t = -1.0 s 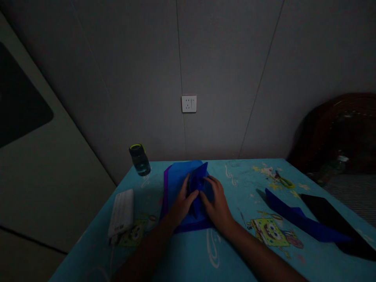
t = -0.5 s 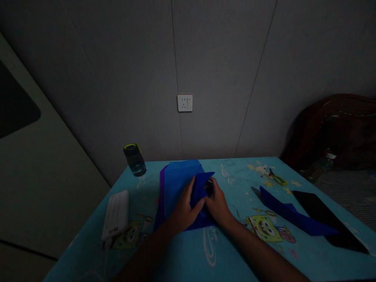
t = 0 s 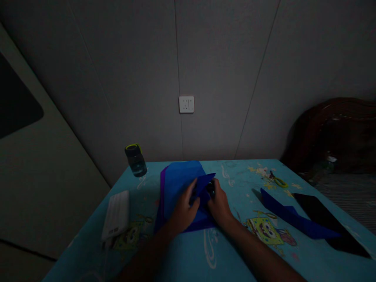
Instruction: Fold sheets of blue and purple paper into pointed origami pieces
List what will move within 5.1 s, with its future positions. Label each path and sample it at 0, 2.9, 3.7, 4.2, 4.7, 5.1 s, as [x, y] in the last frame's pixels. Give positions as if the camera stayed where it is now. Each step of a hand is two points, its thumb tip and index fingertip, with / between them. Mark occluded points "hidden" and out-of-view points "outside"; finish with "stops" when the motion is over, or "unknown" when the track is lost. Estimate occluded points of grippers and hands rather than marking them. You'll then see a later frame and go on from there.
blue origami paper sheet: [203, 189] [202, 185] [189, 183] [186, 210] [187, 197] [187, 196]
left hand: [198, 197]/[197, 179] [187, 185]/[189, 182] unknown
right hand: [205, 192]/[205, 181] [219, 177]/[216, 175] [223, 181]/[220, 179] [219, 190]/[218, 193] [224, 176]/[225, 183] [213, 198]/[205, 186]

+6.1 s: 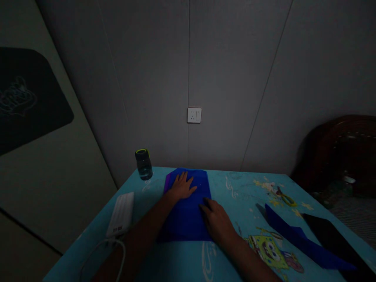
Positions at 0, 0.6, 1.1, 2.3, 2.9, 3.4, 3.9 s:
blue origami paper sheet: [189, 207] [185, 206] [186, 206] [188, 204] [194, 205] [195, 194] [189, 206]
stack of blue and purple paper: [168, 182] [168, 182] hidden [187, 211] [193, 209] [194, 194] [189, 211]
left hand: [197, 187]/[193, 177] [190, 186]/[189, 176] [185, 179]/[183, 171] [172, 196]/[171, 188] [176, 189]/[178, 186] [179, 186]/[177, 177] [178, 190]/[177, 186]
right hand: [205, 214]/[200, 205] [193, 226]/[194, 206] [193, 226]/[194, 207] [209, 195]/[209, 190] [213, 189]/[213, 182] [218, 187]/[217, 182] [223, 194]/[222, 189]

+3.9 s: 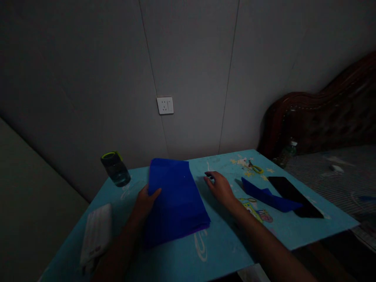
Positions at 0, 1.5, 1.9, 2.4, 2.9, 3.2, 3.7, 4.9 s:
blue origami paper sheet: [175, 200] [169, 172] stops
blue origami paper sheet: [269, 197] [176, 202] [177, 213] [181, 204] [183, 200] [180, 200] [181, 197] [184, 179]
stack of blue and purple paper: [175, 205] [172, 219] stops
left hand: [161, 188]/[159, 183] [168, 189]/[170, 186] [172, 192]/[174, 185] [172, 190]/[175, 186] [177, 195]/[177, 184] [170, 188]/[169, 182] [168, 192]/[168, 189] [151, 181]/[151, 182]
right hand: [206, 179]/[205, 174] [187, 195]/[180, 188] [181, 200]/[178, 189] [188, 191]/[187, 193] [189, 196]/[189, 191] [190, 192]/[185, 186] [192, 187]/[186, 180] [214, 164]/[213, 156]

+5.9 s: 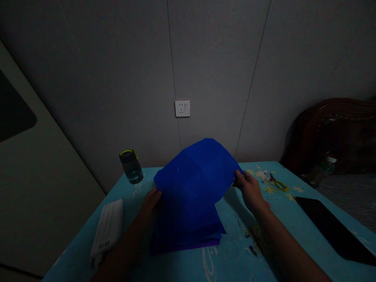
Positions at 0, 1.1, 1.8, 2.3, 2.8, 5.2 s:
blue origami paper sheet: [197, 179] [188, 183] [192, 239] [201, 234] [189, 211] [183, 209]
stack of blue and purple paper: [189, 237] [189, 237] [189, 237] [189, 237] [189, 237] [180, 278]
left hand: [162, 188]/[165, 186] [166, 187]/[175, 204] [161, 191]/[168, 195] [160, 180]/[164, 183] [175, 228]/[176, 209] [165, 222]/[161, 212]
right hand: [234, 171]/[232, 174] [208, 190]/[212, 177] [235, 255]/[217, 228] [243, 247]/[228, 229] [215, 219]/[213, 210] [206, 220]/[206, 209]

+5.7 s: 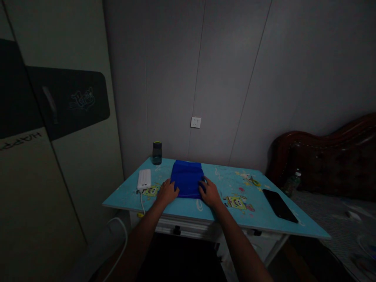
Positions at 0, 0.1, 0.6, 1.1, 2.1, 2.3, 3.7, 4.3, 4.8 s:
blue origami paper sheet: [187, 179] [187, 179] [188, 180] [188, 180] [191, 170] [190, 174] [202, 169] [200, 171] [201, 167]
stack of blue and purple paper: [187, 184] [187, 184] [188, 182] [190, 175] [193, 160] [193, 165] [184, 149] stops
left hand: [177, 187]/[176, 182] [177, 188]/[176, 183] [177, 186]/[175, 181] [177, 191]/[177, 183] [184, 182]/[184, 173] [194, 187]/[195, 178] [183, 165]/[178, 162] [185, 167]/[185, 169] [183, 166]/[183, 167]
right hand: [200, 188]/[199, 183] [198, 189]/[197, 185] [204, 180]/[202, 180] [197, 171]/[199, 168] [206, 169]/[206, 169] [206, 171]/[208, 170] [218, 164]/[220, 166] [217, 166]/[218, 168] [226, 159]/[216, 165]

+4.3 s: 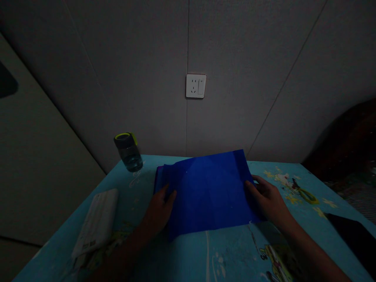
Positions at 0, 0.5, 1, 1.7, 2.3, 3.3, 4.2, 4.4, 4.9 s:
blue origami paper sheet: [209, 192] [210, 186] [214, 186] [220, 217] [217, 212] [213, 210] [216, 219] [218, 231] [213, 237]
left hand: [177, 189]/[178, 186] [174, 187]/[175, 181] [182, 193]/[179, 184] [185, 195]/[194, 190] [189, 198]/[186, 186] [187, 196]/[183, 182] [185, 195]/[184, 187] [186, 206]/[186, 197] [188, 208]/[198, 207]
right hand: [245, 182]/[242, 178] [274, 178]/[240, 178] [227, 195]/[229, 180] [235, 193]/[233, 189] [235, 194]/[233, 182] [237, 191]/[230, 181] [239, 190]/[235, 188] [254, 194]/[242, 195] [233, 210]/[225, 194]

